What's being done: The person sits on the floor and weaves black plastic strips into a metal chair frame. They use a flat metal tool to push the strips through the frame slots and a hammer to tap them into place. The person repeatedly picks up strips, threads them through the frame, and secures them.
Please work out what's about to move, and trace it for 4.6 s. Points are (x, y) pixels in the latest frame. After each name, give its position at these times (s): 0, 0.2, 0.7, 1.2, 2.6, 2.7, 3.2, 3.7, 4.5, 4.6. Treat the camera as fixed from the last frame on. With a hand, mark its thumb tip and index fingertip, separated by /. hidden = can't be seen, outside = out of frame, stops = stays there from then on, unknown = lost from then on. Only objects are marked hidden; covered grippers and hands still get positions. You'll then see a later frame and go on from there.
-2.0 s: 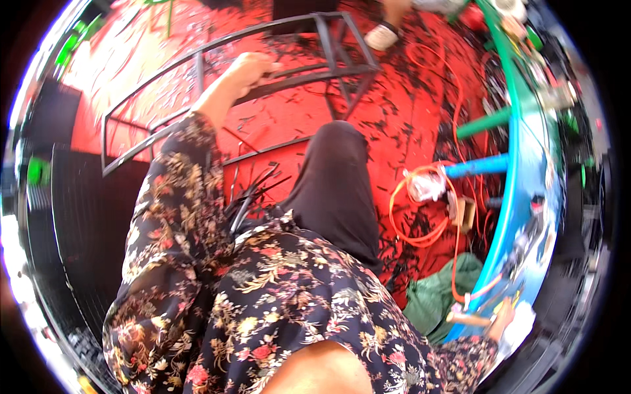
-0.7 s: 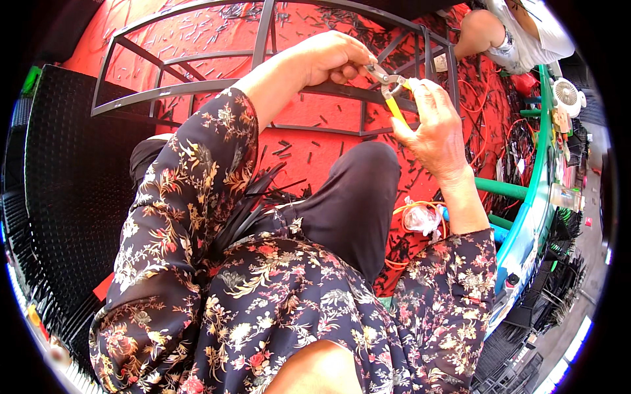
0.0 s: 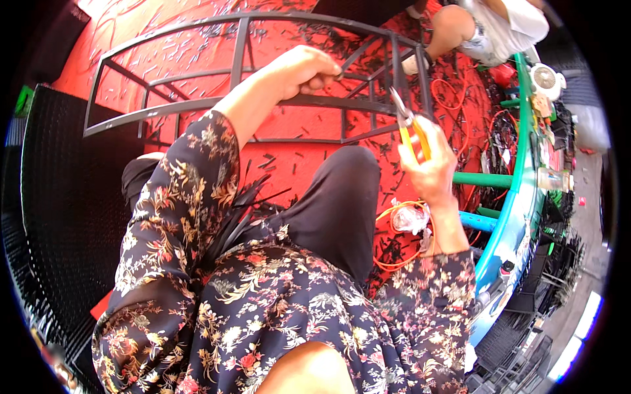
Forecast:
black metal chair frame: (254, 81) (254, 81) (254, 81) (251, 83) (253, 87) (255, 87) (253, 86) (256, 89) (254, 105) (255, 110)
yellow-handled snips: (408, 126) (458, 201) (472, 305) hidden (460, 329) stops
left hand: (338, 68)/(335, 75) (327, 63)/(327, 68) (295, 49)/(288, 53) (290, 86)/(271, 86) (293, 86)/(277, 82) (293, 85)/(278, 81) (289, 86)/(275, 83) (299, 100)/(283, 91) (304, 157)/(286, 138) (302, 164)/(284, 145)
right hand: (404, 146)/(419, 117) (445, 207)/(463, 190) (476, 298)/(479, 302) (470, 217)/(481, 208) (474, 108)/(478, 89) (486, 154)/(483, 150) (414, 113)/(419, 103) (398, 40)/(397, 39) (409, 39)/(411, 31) (413, 47)/(419, 39)

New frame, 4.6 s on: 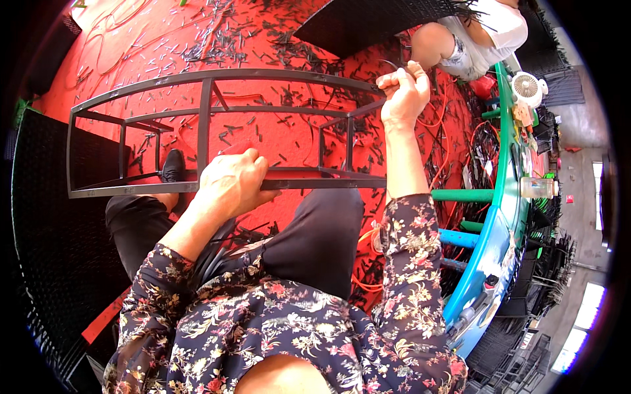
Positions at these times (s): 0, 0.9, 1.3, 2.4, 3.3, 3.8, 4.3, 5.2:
black metal chair frame: (232, 132) (225, 148) (239, 132) (237, 109) stops
yellow-handled snips: (441, 358) (441, 358) (441, 358) (441, 358) (441, 358) (431, 342) (425, 329) (378, 234)
black plastic strip: (390, 66) (353, 119) (352, 168) (320, 240) (291, 219) hidden hidden (108, 232)
left hand: (272, 195)/(255, 174) (274, 100)/(269, 93) (279, 112)/(291, 84) (300, 231)/(305, 222) (287, 215)/(276, 216) (111, 170)/(106, 172) (117, 190)/(116, 198) (297, 219)/(292, 198)
right hand: (400, 69)/(407, 61) (379, 140)/(386, 130) (364, 232)/(369, 222) (331, 276)/(318, 274) (448, 308)/(453, 306) (444, 335)/(454, 340) (462, 320)/(472, 323) (402, 223)/(374, 202)

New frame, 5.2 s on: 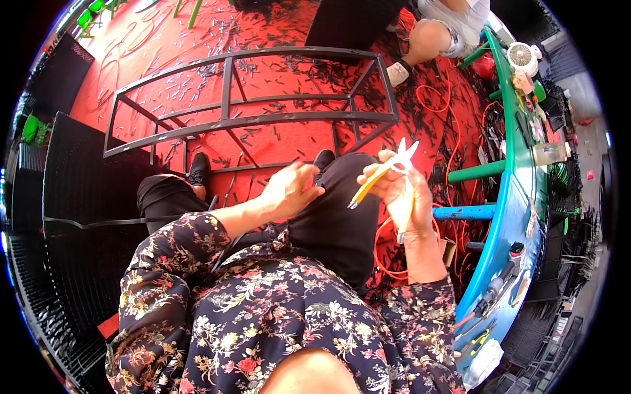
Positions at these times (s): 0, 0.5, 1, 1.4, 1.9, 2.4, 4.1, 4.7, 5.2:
black metal chair frame: (251, 106) (251, 106) (251, 106) (251, 106) (248, 103) (240, 111) (249, 159) (244, 121) (233, 124)
yellow-handled snips: (391, 171) (508, 268) (516, 274) (502, 303) (479, 308) stops
black plastic strip: (148, 220) (200, 198) (140, 260) (207, 217) hidden hidden hidden hidden hidden
flat pointed metal tool: hidden hidden hidden hidden hidden (427, 114) (409, 102) (396, 79) (343, 151)
left hand: (323, 191)/(316, 175) (202, 209)/(204, 194) (213, 218)/(217, 212) (204, 242)/(209, 227) (212, 140)/(217, 123) (270, 59)/(269, 40) (294, 168)/(288, 125) (246, 137)/(245, 133) (173, 111)/(176, 102)
right hand: (412, 165)/(385, 155) (483, 236)/(486, 236) (509, 244)/(507, 257) (496, 294)/(499, 302) (483, 309)/(487, 307) (434, 144)/(434, 118) (401, 114)/(400, 117) (393, 85)/(394, 94) (335, 165)/(331, 170)

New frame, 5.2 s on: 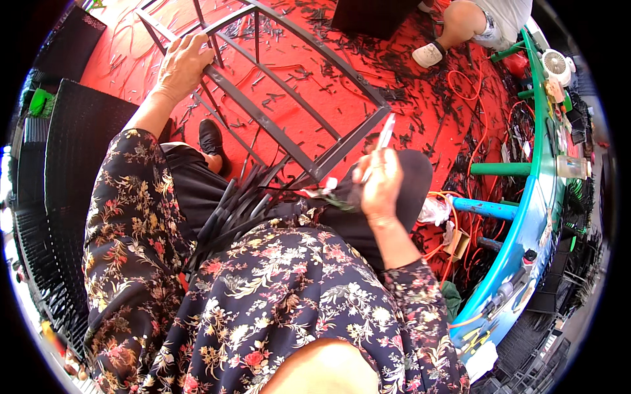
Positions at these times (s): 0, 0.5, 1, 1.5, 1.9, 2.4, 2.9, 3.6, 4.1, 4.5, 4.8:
black metal chair frame: (266, 84) (266, 109) (256, 103) (244, 111) (242, 120) (270, 112) (283, 102) (278, 112) (274, 118) (261, 123) (264, 119)
flat pointed metal tool: (385, 136) (371, 127) (365, 127) (360, 132) (318, 100) (302, 71) (369, 103) (349, 101) (348, 103) (328, 101) (333, 98)
left hand: (202, 62)/(208, 53) (203, 112)/(213, 94) (330, 190)/(324, 169) (295, 205)/(296, 190) (278, 210)/(276, 197) (290, 211)/(291, 197) (250, 179)/(252, 169) (244, 181)/(244, 168) (242, 184)/(239, 175) (230, 189)/(227, 183) (236, 189)/(233, 183)
right hand: (373, 149)/(367, 153) (388, 141)/(381, 121) (379, 143)/(374, 124) (374, 150)/(368, 129) (320, 119)/(326, 97) (305, 95)/(317, 89) (384, 113)/(379, 102) (368, 109)/(362, 97) (365, 110)/(359, 99) (338, 113)/(335, 101) (347, 107)/(342, 96)

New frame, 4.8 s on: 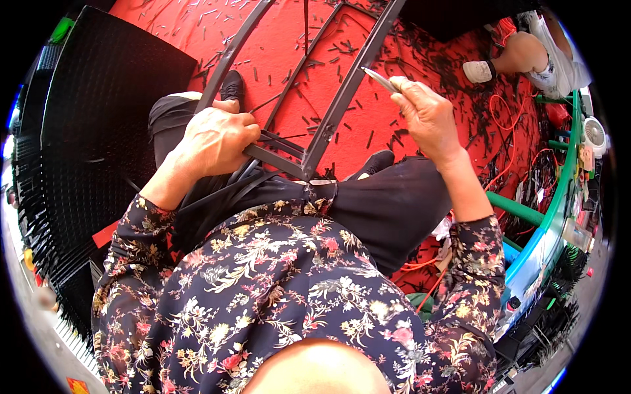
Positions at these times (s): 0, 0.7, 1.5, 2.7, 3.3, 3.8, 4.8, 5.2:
black metal chair frame: (296, 79) (291, 92) (286, 104) (302, 75) (291, 84) (274, 91) (301, 86) (299, 93)
flat pointed metal tool: (382, 81) (376, 86) (375, 77) (373, 138) (361, 134) (345, 133) (367, 126) (363, 123)
left hand: (243, 149)/(242, 141) (242, 157)/(238, 150) (244, 156)/(236, 148) (272, 127)/(264, 117) (260, 128)/(257, 113) (249, 125)/(243, 117) (275, 125)/(266, 115) (269, 128)/(261, 122)
right hand: (394, 95)/(392, 82) (380, 96)/(377, 96) (378, 84)/(373, 88) (384, 154)/(385, 139) (373, 151)/(373, 135) (355, 149)/(357, 134) (387, 149)/(377, 124) (382, 140)/(368, 121)

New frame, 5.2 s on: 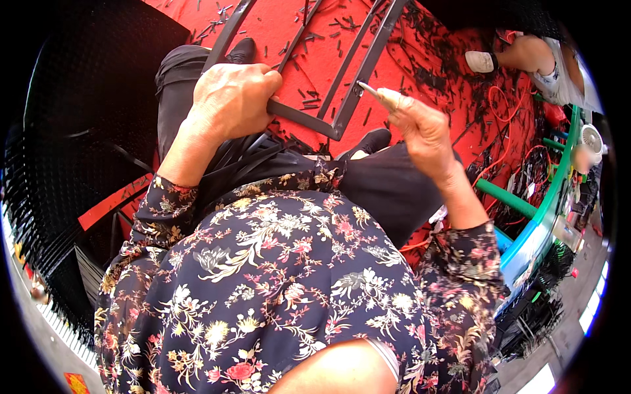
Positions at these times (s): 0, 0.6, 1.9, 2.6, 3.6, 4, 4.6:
flat pointed metal tool: (375, 94) (371, 97) (385, 100) (378, 101) (371, 91) (390, 99) (379, 93)
right hand: (393, 113)/(382, 92) (374, 114)/(376, 94) (412, 125)/(403, 99) (393, 123)/(389, 97) (374, 97)/(360, 91) (399, 119)/(401, 102) (391, 112)/(394, 93)

